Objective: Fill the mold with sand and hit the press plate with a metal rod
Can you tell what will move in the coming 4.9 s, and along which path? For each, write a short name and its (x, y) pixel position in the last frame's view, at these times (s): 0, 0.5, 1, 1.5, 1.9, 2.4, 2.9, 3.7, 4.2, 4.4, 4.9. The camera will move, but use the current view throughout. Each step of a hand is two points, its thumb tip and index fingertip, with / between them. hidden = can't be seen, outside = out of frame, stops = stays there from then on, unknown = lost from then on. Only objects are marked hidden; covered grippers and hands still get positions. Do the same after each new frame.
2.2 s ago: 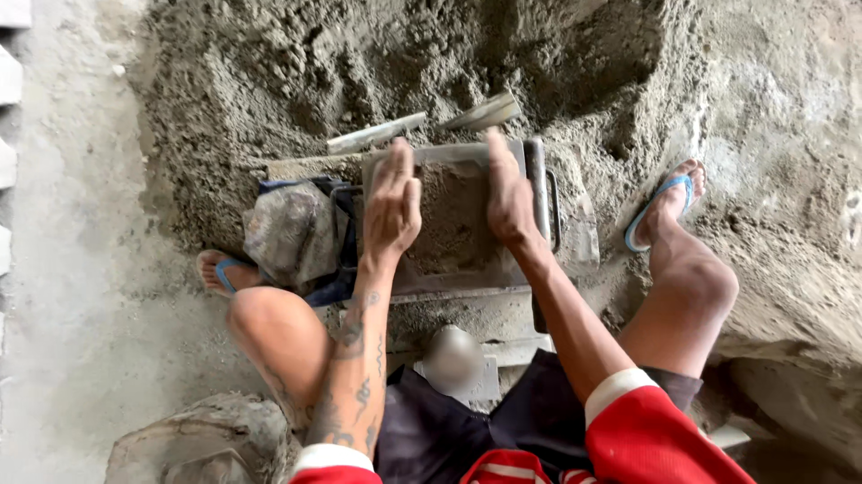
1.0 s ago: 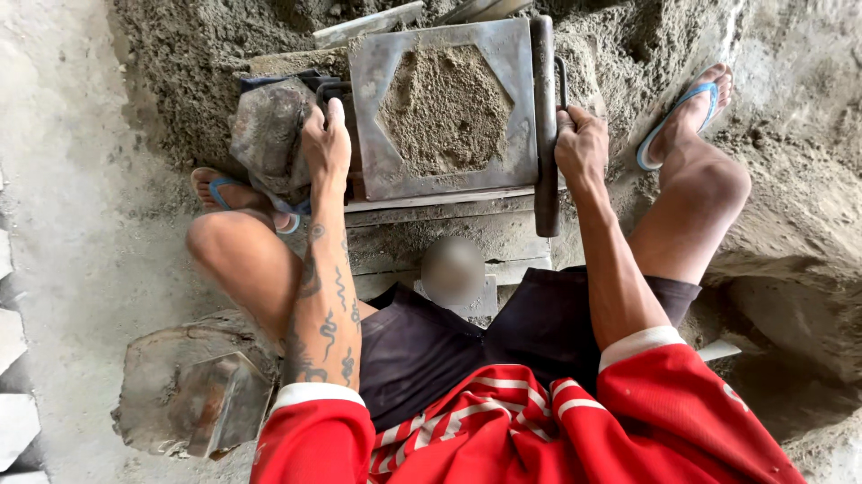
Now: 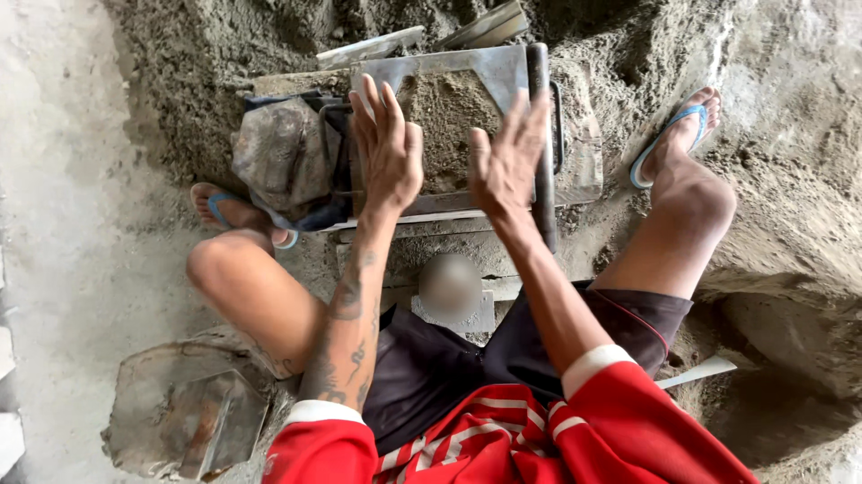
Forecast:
hexagonal press plate with handle: (283, 153) (283, 153) (283, 153) (283, 153) (283, 153) (283, 153) (283, 153) (260, 153) (239, 147) (224, 123) (427, 129)
left hand: (405, 121)/(370, 83) (379, 131)/(358, 80) (399, 141)/(392, 78) (395, 140)/(383, 85) (398, 138)/(384, 85) (486, 157)/(500, 93) (473, 112)/(493, 68) (294, 172)/(245, 164) (259, 158)/(225, 143) (242, 140)/(196, 114) (419, 143)/(422, 113)
right hand: (491, 126)/(533, 91) (522, 107)/(546, 55) (518, 123)/(525, 68) (529, 119)/(519, 75) (526, 116)/(501, 82) (512, 81)/(498, 40) (471, 129)/(461, 60) (289, 142)/(270, 127) (278, 133)/(257, 124) (261, 130)/(239, 97) (450, 156)/(441, 108)

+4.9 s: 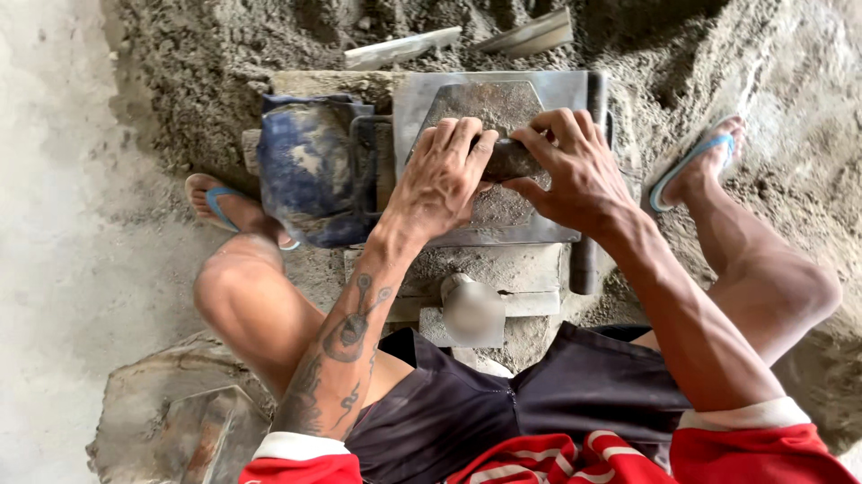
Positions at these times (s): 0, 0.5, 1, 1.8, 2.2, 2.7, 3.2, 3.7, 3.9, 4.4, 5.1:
metal rod: (590, 183) (590, 183) (590, 183) (611, 185) (508, 204) (613, 112) (538, 160) (544, 185) (552, 195) (520, 175) (558, 141)
left hand: (484, 169)/(492, 138) (471, 167)/(508, 147) (473, 168)/(497, 138) (461, 189)/(455, 113) (456, 190)/(454, 116) (453, 199)/(454, 119) (449, 198)/(447, 116) (450, 203)/(452, 115) (451, 200)/(454, 112) (451, 194)/(387, 82) (453, 201)/(450, 109)
right hand: (513, 184)/(514, 134) (521, 189)/(523, 145) (509, 191)/(514, 148) (614, 188)/(589, 229) (520, 228)/(509, 275) (603, 175)/(564, 244) (544, 204)/(521, 272) (545, 217)/(531, 283) (553, 212)/(532, 275) (521, 219)/(502, 282) (550, 228)/(520, 275)

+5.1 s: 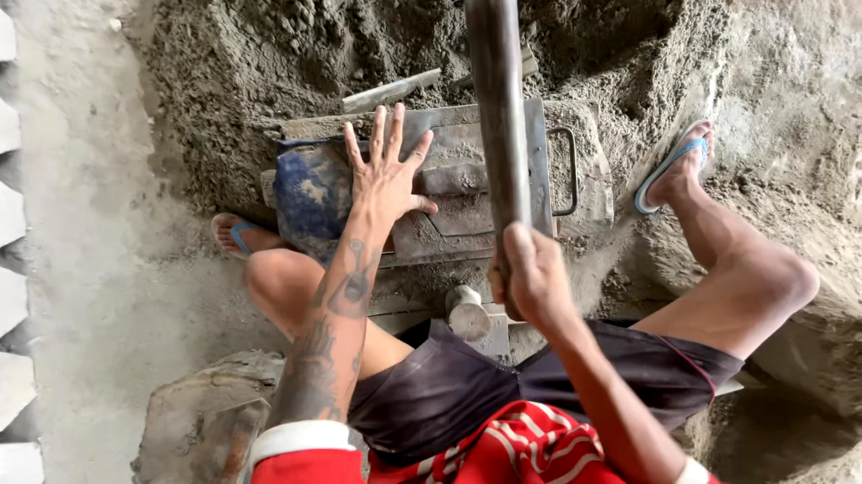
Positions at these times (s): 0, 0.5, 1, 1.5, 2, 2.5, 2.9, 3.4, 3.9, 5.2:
square metal mold with hexagonal cavity and side handles: (465, 181) (465, 181) (465, 181) (465, 181) (465, 181) (465, 181) (465, 181) (465, 181) (465, 181) (482, 322)
hexagonal press plate with handle: (461, 179) (461, 179) (461, 179) (461, 179) (461, 179) (461, 179) (461, 179) (461, 179) (461, 179) (480, 323)
metal rod: (505, 148) (492, 205) (520, 255) (511, 213) (542, 226) (615, 185) (607, 180) (608, 191) stops
left hand: (441, 211)/(431, 134) (440, 209)/(431, 131) (435, 214)/(431, 131) (448, 207)/(433, 125) (444, 215)/(434, 132) (438, 207)/(431, 128) (436, 215)/(429, 119) (508, 257)/(493, 212) (491, 242)/(473, 187) (372, 310)/(374, 330)
right hand: (509, 219)/(492, 262) (500, 228)/(494, 271) (531, 281)/(532, 339) (524, 214)/(508, 266) (552, 233)/(538, 270) (610, 203)/(596, 229) (598, 210)/(609, 230) (548, 193)/(480, 211) (582, 210)/(515, 194) (568, 267)/(558, 266)

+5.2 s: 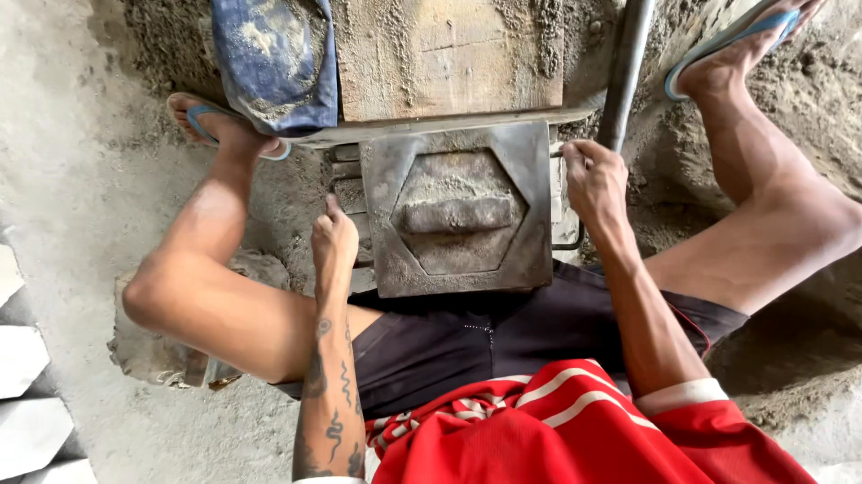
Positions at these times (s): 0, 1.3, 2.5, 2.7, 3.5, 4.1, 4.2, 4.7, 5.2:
square metal mold with hexagonal cavity and side handles: (458, 210) (460, 200) (448, 189) stops
hexagonal press plate with handle: (458, 214) (471, 278) (450, 212) (450, 210) (238, 39) (258, 46) stops
left hand: (337, 200)/(345, 225) (372, 181)/(373, 198) (428, 223)/(452, 198) (429, 222)/(453, 198) (276, 51)/(223, 19) (255, 35)/(252, 18) (290, 37)/(301, 0) (493, 120)/(500, 39) (322, 173)/(367, 112)
right hand: (566, 145)/(555, 146) (535, 168)/(534, 182) (470, 231)/(461, 196) (470, 232)/(460, 197) (263, 26)/(229, 7) (291, 32)/(277, 1) (328, 49)/(309, 14) (542, 89)/(499, 36) (630, 133)/(595, 82)

